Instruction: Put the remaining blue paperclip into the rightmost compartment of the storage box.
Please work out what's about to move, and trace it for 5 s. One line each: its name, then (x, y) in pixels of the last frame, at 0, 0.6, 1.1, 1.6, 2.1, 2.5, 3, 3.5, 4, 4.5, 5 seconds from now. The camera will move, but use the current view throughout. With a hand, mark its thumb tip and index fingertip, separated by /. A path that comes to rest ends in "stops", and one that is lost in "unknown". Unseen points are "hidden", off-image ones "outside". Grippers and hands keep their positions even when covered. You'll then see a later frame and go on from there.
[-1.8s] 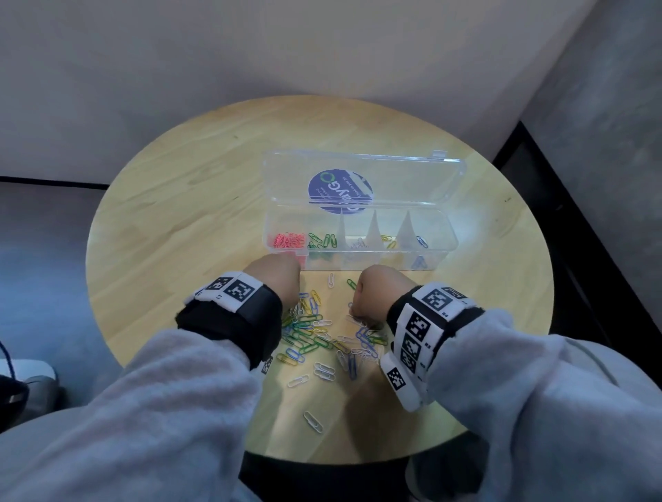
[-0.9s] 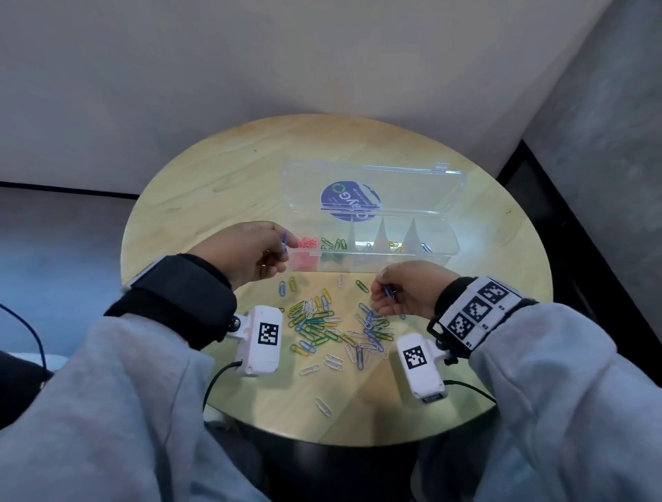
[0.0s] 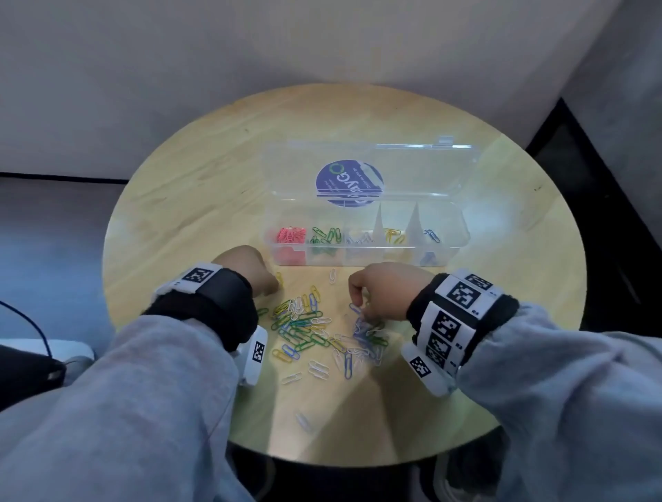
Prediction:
bunch of blue paperclips: hidden hidden (280, 278) hidden hidden hidden hidden (250, 300) hidden hidden hidden
bunch of blue paperclips: hidden hidden (389, 272) (438, 283) (420, 292) (407, 298) (391, 306) (406, 310) (393, 313) (380, 316) (368, 319)
left hand: (275, 289)/(265, 287) (278, 290)/(271, 295) (300, 272)/(295, 269) (320, 307)/(312, 295) (316, 299)/(307, 296) (316, 305)/(308, 304) (304, 289)/(305, 280) (264, 287)/(272, 287) (276, 315)/(272, 313) (288, 331)/(289, 326) (272, 315)/(273, 316)
right hand: (365, 307)/(357, 302) (362, 315)/(359, 313) (388, 282)/(392, 276) (424, 269)/(421, 269) (396, 308)/(405, 305) (400, 307)/(406, 309) (396, 311)/(392, 307) (400, 303)/(390, 301) (375, 325)/(377, 319) (374, 335)/(371, 332) (374, 321)/(380, 322)

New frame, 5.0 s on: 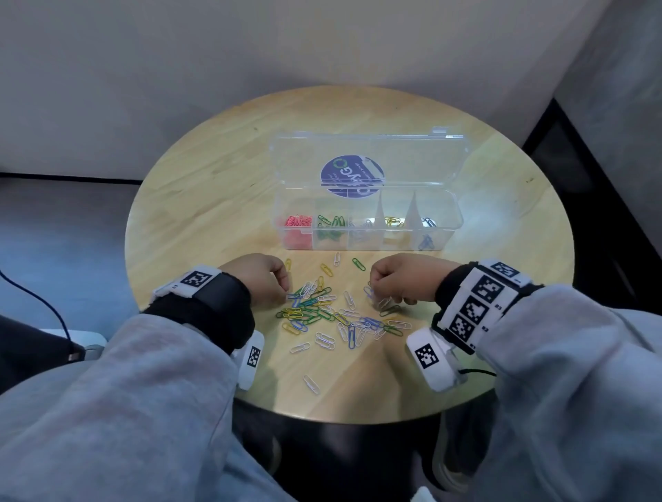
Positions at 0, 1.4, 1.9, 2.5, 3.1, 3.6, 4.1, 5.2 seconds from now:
bunch of blue paperclips: hidden hidden (277, 275) (266, 288) hidden hidden hidden hidden
bunch of blue paperclips: (369, 293) hidden hidden hidden (395, 293) hidden hidden hidden
left hand: (281, 291)/(282, 291) (294, 288)/(287, 276) (280, 269)/(291, 274) (285, 278)/(288, 281) (273, 281)/(299, 282) (303, 301)/(292, 301) (307, 301)/(298, 298) (309, 305)/(300, 302)
right hand: (375, 295)/(380, 294) (375, 317)/(372, 309) (378, 323)/(375, 324) (377, 326)/(372, 326) (375, 295)/(364, 292) (368, 313)/(361, 308) (354, 339)/(346, 334) (365, 324)/(361, 317)

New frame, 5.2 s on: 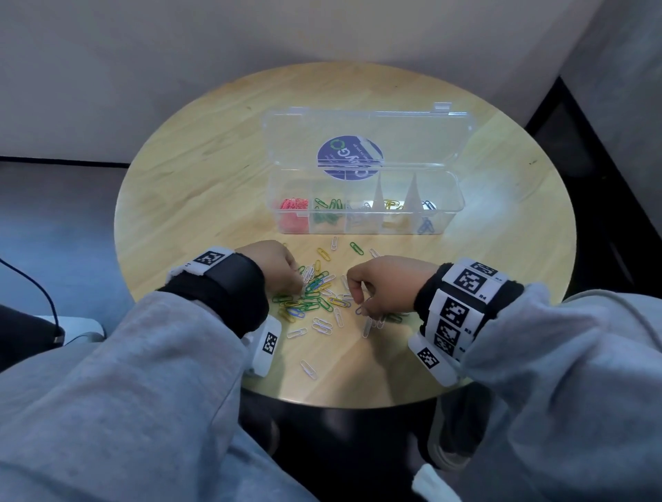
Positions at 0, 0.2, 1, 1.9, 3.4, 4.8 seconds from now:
bunch of blue paperclips: hidden hidden (271, 266) hidden hidden (296, 239)
bunch of blue paperclips: hidden hidden (388, 270) hidden (411, 256) (390, 254)
left hand: (306, 290)/(297, 287) (301, 270)/(293, 268) (287, 255)/(304, 263) (303, 315)/(299, 303) (318, 282)/(325, 273) (305, 220)/(305, 220)
right hand: (363, 309)/(359, 302) (369, 307)/(362, 305) (371, 267)/(367, 259) (347, 302)/(344, 297) (409, 244)/(405, 239) (397, 258)/(376, 241)

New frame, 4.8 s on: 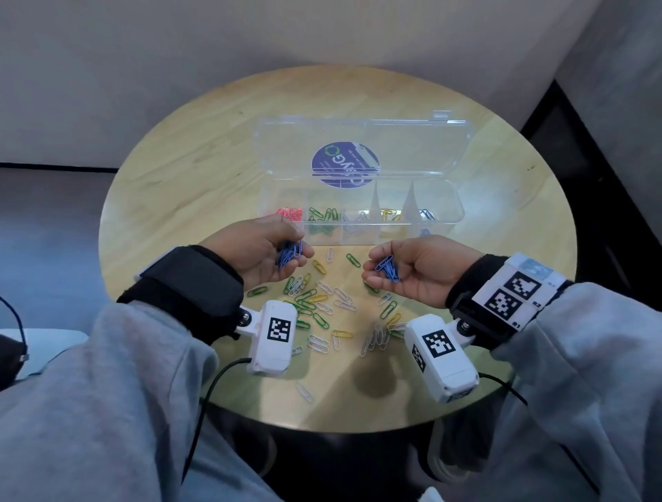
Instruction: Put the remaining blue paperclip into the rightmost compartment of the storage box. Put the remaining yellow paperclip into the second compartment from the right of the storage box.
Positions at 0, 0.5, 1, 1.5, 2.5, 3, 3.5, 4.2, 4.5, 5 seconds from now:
bunch of blue paperclips: (290, 254) (305, 233) (415, 198) hidden hidden hidden hidden hidden hidden hidden
bunch of blue paperclips: (388, 268) (416, 232) (479, 194) hidden hidden hidden hidden hidden hidden hidden
bunch of yellow paperclips: hidden hidden hidden hidden hidden hidden (308, 261) (269, 266) (240, 253) hidden
bunch of yellow paperclips: hidden hidden hidden hidden hidden (394, 313) (390, 318) (379, 282) (373, 265) hidden
left hand: (299, 234)/(299, 234) (301, 190)/(323, 207) (409, 143)/(437, 175) (428, 136)/(443, 164) (339, 334)/(348, 328) (343, 318)/(341, 310) (306, 278)/(310, 263) (253, 267)/(281, 267) (244, 238)/(262, 240) (271, 263)/(269, 260)
right hand: (395, 272)/(373, 255) (425, 242)/(400, 221) (484, 177)/(462, 174) (476, 170)/(455, 169) (408, 315)/(389, 318) (407, 304)/(397, 304) (396, 315)/(382, 318) (384, 279)/(372, 279) (364, 255)/(350, 258) (325, 269)/(317, 258)

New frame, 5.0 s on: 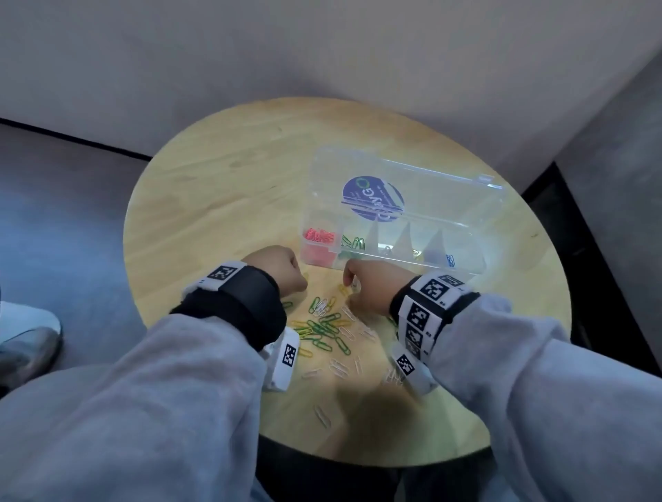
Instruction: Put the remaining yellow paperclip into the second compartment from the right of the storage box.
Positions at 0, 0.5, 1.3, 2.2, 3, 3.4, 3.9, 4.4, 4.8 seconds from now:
bunch of yellow paperclips: hidden hidden hidden hidden (284, 305) hidden hidden hidden (339, 295)
bunch of yellow paperclips: hidden hidden (379, 302) hidden (378, 314) (379, 317) (381, 320) (382, 323) (405, 312)
left hand: (302, 280)/(297, 276) (311, 287)/(301, 287) (297, 300)/(294, 304) (304, 333)/(302, 331) (302, 298)/(319, 303) (305, 324)/(300, 323) (301, 352)/(304, 343) (301, 348)/(299, 349) (329, 302)/(329, 292)
right hand: (353, 295)/(345, 283) (354, 311)/(356, 306) (365, 282)/(364, 292) (338, 324)/(342, 320) (361, 309)/(360, 310) (345, 338)/(344, 328) (353, 323)/(357, 326) (369, 313)/(373, 312) (392, 302)/(405, 297)

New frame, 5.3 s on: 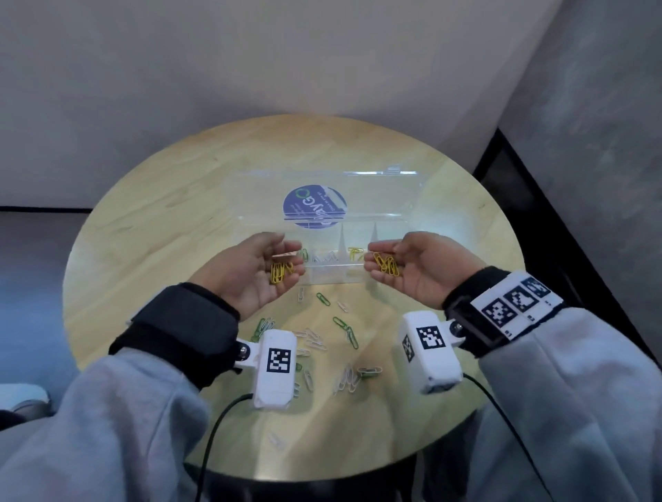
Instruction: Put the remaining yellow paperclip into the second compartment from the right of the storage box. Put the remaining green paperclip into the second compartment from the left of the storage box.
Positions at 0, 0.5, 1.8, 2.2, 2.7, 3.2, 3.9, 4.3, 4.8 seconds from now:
bunch of yellow paperclips: (280, 271) (350, 238) hidden hidden hidden hidden hidden hidden hidden
bunch of yellow paperclips: (387, 264) (388, 237) hidden hidden hidden hidden hidden hidden hidden
bunch of green paperclips: hidden hidden (279, 352) (287, 351) (291, 337) (287, 306) hidden hidden hidden
green paperclip: (352, 338) hidden (351, 325) (356, 323) (362, 322) (369, 320) hidden hidden hidden
left hand: (284, 234)/(301, 247) (348, 189)/(370, 216) (274, 367)/(279, 337) (275, 352)/(281, 348) (288, 342)/(289, 331) (287, 293)/(294, 294) (291, 360)/(291, 352) (301, 365)/(290, 359) (300, 353)/(289, 349)
right hand: (392, 252)/(368, 248) (391, 213)/(378, 218) (346, 337)/(340, 322) (345, 330)/(352, 323) (357, 321)/(362, 318) (379, 320)/(365, 318) (378, 331)/(377, 332) (377, 344)/(363, 356) (373, 370)/(359, 365)

